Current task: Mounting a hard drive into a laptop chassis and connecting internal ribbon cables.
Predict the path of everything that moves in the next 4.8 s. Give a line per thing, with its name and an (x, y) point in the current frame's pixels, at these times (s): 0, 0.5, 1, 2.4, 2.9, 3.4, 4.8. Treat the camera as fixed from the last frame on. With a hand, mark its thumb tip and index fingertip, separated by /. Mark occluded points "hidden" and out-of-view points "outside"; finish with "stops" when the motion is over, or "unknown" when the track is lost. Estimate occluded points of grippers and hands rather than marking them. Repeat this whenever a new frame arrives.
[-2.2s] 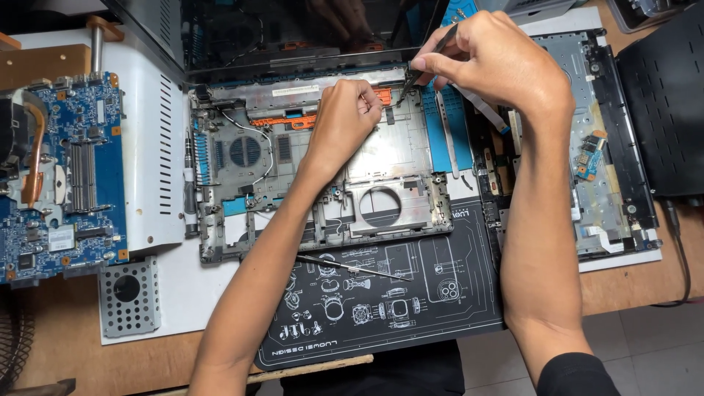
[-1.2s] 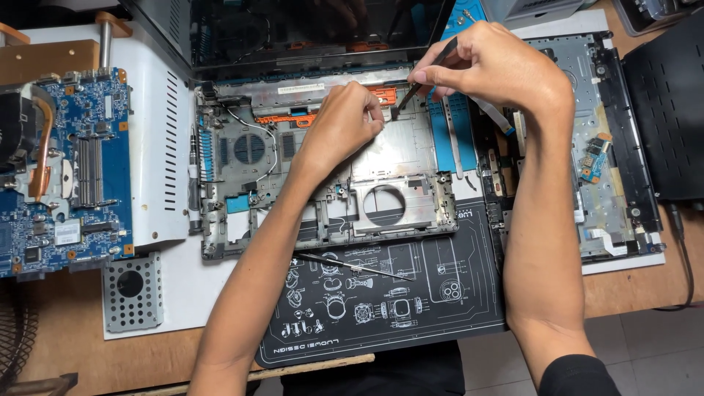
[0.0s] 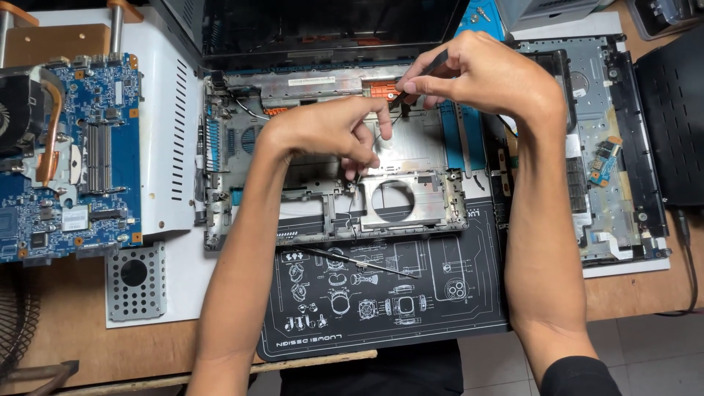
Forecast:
black tweezers: (418, 79) (415, 87) (417, 81) (415, 85) (413, 92) (413, 92) (402, 112)
thin black wire: (372, 152) (406, 151) hidden (357, 127) (347, 138) (348, 137) (352, 130)
left hand: (375, 163)/(384, 140) (397, 231)/(406, 237) (399, 246)/(394, 247) (334, 148)/(330, 153) (335, 129)/(328, 133) (321, 129)/(336, 131) (346, 133)/(343, 134)
right hand: (405, 90)/(402, 92) (405, 91)/(404, 94) (409, 87)/(404, 87) (407, 89)/(403, 88) (406, 94)/(400, 93) (405, 98)/(401, 99) (414, 120)/(403, 112)

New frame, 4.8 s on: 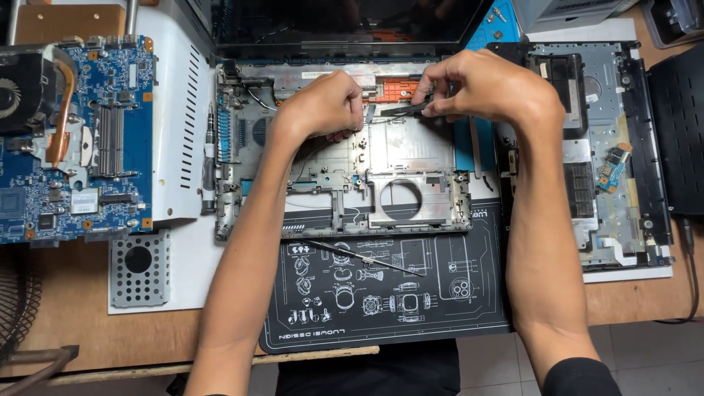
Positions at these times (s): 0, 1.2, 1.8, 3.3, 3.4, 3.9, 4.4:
black tweezers: (416, 108) (402, 100) (401, 102) (387, 83) (385, 84) stops
thin black wire: (364, 124) (364, 122) (344, 132) (341, 143) (340, 143) (340, 135) (353, 122)
left hand: (357, 127)/(355, 128) (346, 124)/(354, 128) (354, 111)/(350, 112) (352, 117)/(348, 108) (347, 116)/(344, 114) (342, 118)/(345, 134) (323, 120)/(333, 125)
right hand: (428, 117)/(417, 108) (423, 102)/(412, 100) (422, 105)/(414, 105) (387, 109)/(402, 98) (386, 109)/(401, 98) (380, 107)/(400, 97) (381, 105)/(399, 96)

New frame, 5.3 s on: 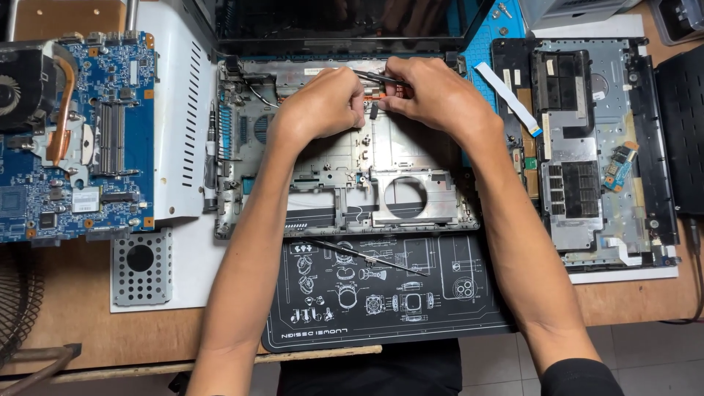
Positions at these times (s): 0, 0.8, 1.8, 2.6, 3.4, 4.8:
thin black wire: (362, 121) (363, 131) (365, 141) (367, 142) (361, 140) (353, 143)
left hand: (349, 119)/(354, 129) (337, 133)/(342, 144) (342, 152)/(347, 160) (340, 156)/(344, 151) (325, 194)/(338, 209) (345, 220)/(369, 201)

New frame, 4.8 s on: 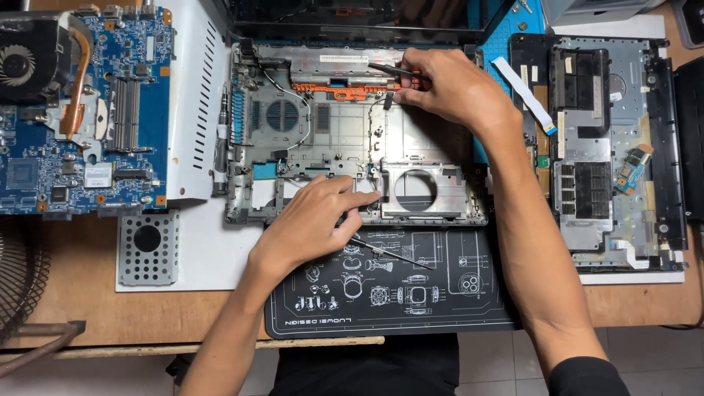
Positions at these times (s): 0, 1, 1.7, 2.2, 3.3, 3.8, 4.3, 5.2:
black tweezers: (400, 72) (403, 72) (537, 55) (535, 51) hidden (535, 71) stops
open laptop chassis with screen: (356, 134) (356, 134) (356, 134) (356, 134) (376, 138) stops
small blue circuit board: (632, 168) (632, 168) (632, 168) (632, 168) (632, 168) (632, 168) (632, 168) (648, 150)
left hand: (355, 210)/(379, 192) (283, 128)/(288, 114) (282, 124)/(284, 106) (282, 126)/(284, 108) (280, 128)/(286, 114) (308, 145)/(307, 124) (439, 176)/(450, 157) (493, 158)/(505, 147)
right hand: (399, 98)/(417, 85) (400, 101)/(411, 89) (529, 63)/(533, 76) (528, 77)/(546, 70) outside outside outside (632, 106)/(633, 97)

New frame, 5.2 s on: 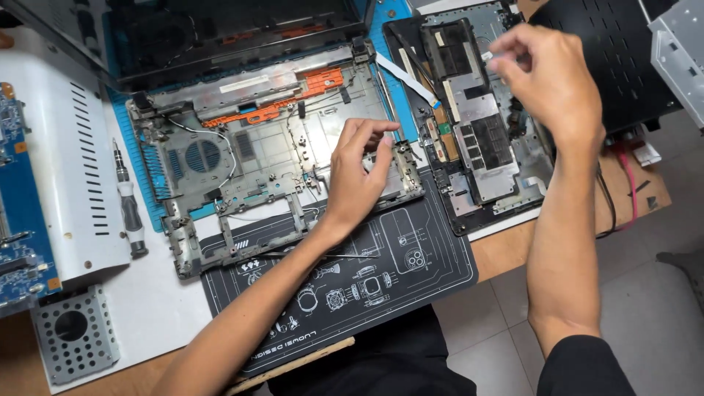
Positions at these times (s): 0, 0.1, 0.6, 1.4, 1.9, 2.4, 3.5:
white ribbon cable with blue ends: (407, 80) (407, 80) (407, 80) (399, 56) (363, 138) (356, 152) (375, 150)
small blue circuit board: (520, 96) (520, 94) (532, 88) (446, 93) (414, 103) (409, 88) (403, 115)
left hand: (390, 141)/(398, 128) (390, 141)/(398, 130) (376, 139)/(388, 128) (346, 126)/(358, 118) (351, 118)/(361, 123) (358, 118)/(376, 115) (388, 138)/(391, 150)
right hand: (492, 62)/(491, 55) (509, 94)/(519, 79) (518, 92)/(534, 66) (413, 90)/(425, 91) (409, 96)/(390, 94) (400, 95)/(398, 75) (397, 95)/(395, 70)

